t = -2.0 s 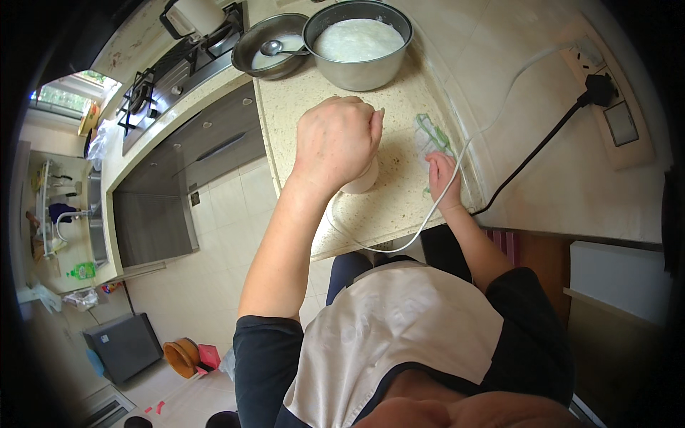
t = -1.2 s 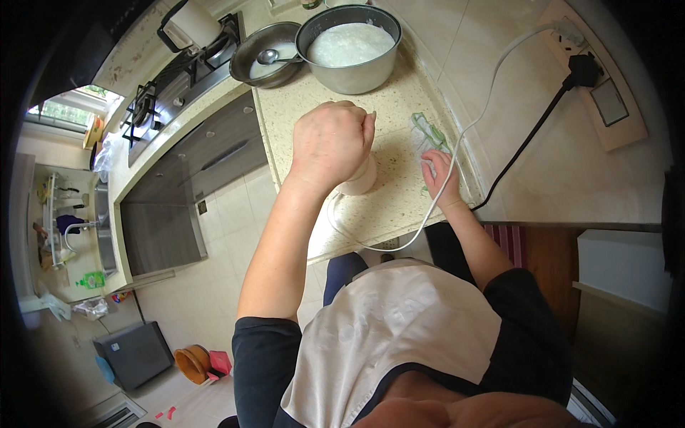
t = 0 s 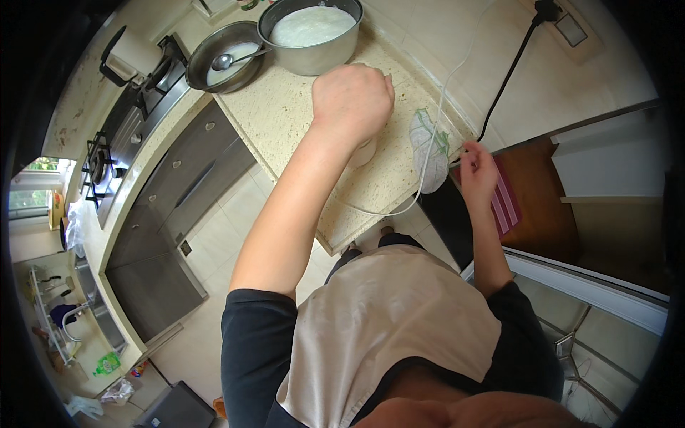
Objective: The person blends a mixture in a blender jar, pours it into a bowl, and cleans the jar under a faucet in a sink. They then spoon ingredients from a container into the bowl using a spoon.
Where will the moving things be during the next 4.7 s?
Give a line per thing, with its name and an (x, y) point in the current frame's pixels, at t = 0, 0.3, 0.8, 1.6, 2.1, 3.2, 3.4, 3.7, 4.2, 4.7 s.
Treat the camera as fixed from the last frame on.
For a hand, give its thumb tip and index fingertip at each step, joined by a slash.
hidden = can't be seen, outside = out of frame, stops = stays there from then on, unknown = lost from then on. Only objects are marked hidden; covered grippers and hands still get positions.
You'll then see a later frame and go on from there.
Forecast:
clear blender jar with white mixture: hidden hidden (353, 130) (352, 119) (355, 100) (430, 93) (426, 87) (426, 80) (424, 90) (359, 112)
left hand: (387, 79)/(369, 96) (391, 80)/(375, 93) (362, 62)/(353, 36) (382, 156)/(343, 118) (378, 150)/(343, 120) (373, 153)/(337, 120) (373, 151)/(339, 119) (374, 155)/(341, 122) (372, 151)/(341, 120) (375, 149)/(344, 117)
right hand: (462, 155)/(466, 143) (399, 82)/(400, 47) (334, 92)/(322, 26) (352, 118)/(358, 71) (353, 95)/(364, 50) (449, 94)/(419, 98) (464, 84)/(439, 88) (464, 88)/(437, 91) (471, 78)/(452, 71) (368, 106)/(357, 61)

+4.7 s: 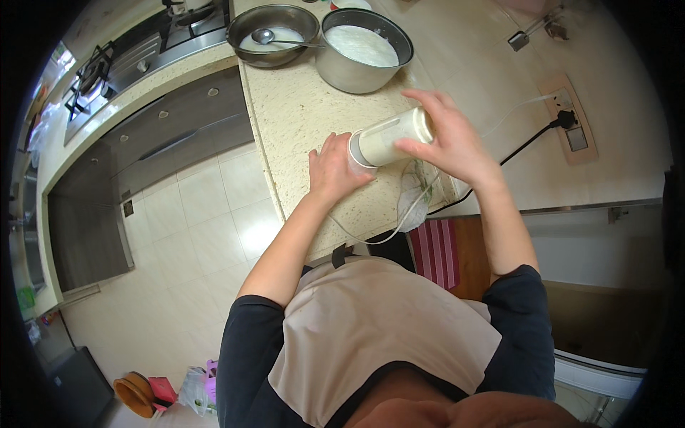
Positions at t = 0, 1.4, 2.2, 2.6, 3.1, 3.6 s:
clear blender jar with white mixture: (391, 138) (383, 139) (374, 141) stops
right hand: (403, 137)/(409, 96) (399, 151)/(378, 114) (375, 121)/(380, 97) (377, 128)/(405, 107) (376, 116)/(398, 106) (377, 114)/(400, 106)

